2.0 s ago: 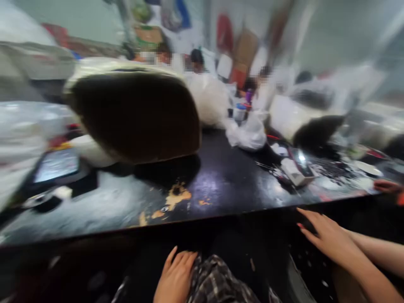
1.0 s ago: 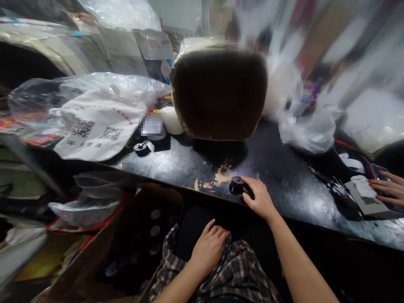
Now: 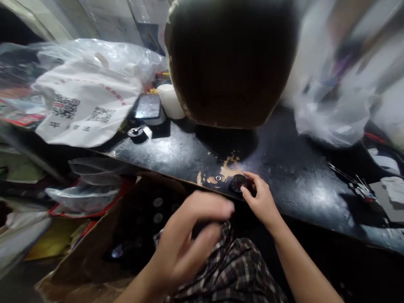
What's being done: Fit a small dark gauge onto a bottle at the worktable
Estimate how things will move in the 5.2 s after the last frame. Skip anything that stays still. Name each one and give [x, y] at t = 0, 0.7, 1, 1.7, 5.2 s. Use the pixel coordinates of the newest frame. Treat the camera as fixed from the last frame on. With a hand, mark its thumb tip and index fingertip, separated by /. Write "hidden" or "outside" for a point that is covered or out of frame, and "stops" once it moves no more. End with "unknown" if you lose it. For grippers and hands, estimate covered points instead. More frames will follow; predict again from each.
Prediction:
small dark round gauge: [238, 183] [227, 171] [220, 176] [219, 177] [218, 183]
left hand: [218, 214]/[223, 200] [199, 176]/[202, 168] [206, 170]/[211, 167] [214, 166]/[215, 170] unknown
right hand: [243, 187]/[243, 174] [228, 174]/[229, 162] [219, 183]/[217, 166] [219, 182]/[214, 163] [215, 181]/[215, 163]

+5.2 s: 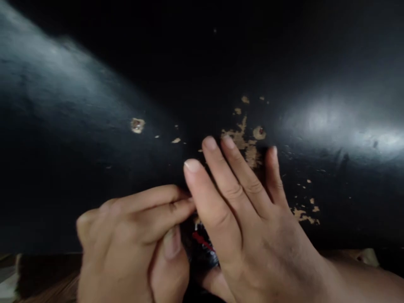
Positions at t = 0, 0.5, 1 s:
small dark round gauge: [203, 246] [193, 248] [198, 259]
right hand: [194, 235]/[181, 166] [193, 229]/[178, 170] [192, 241]/[175, 184]

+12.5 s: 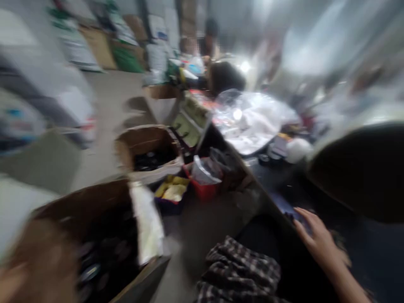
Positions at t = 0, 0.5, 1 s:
empty taped cardboard box: [363, 168] [387, 164] [403, 168]
right hand: [295, 221]/[294, 209] outside outside

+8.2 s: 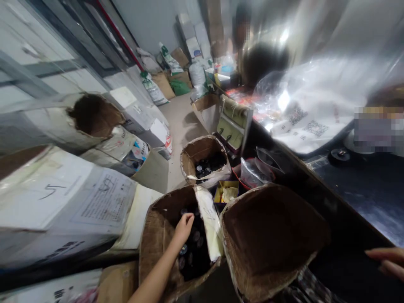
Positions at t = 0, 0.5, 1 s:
left hand: [194, 214]/[193, 213] [176, 298]/outside [156, 278]/[154, 280]

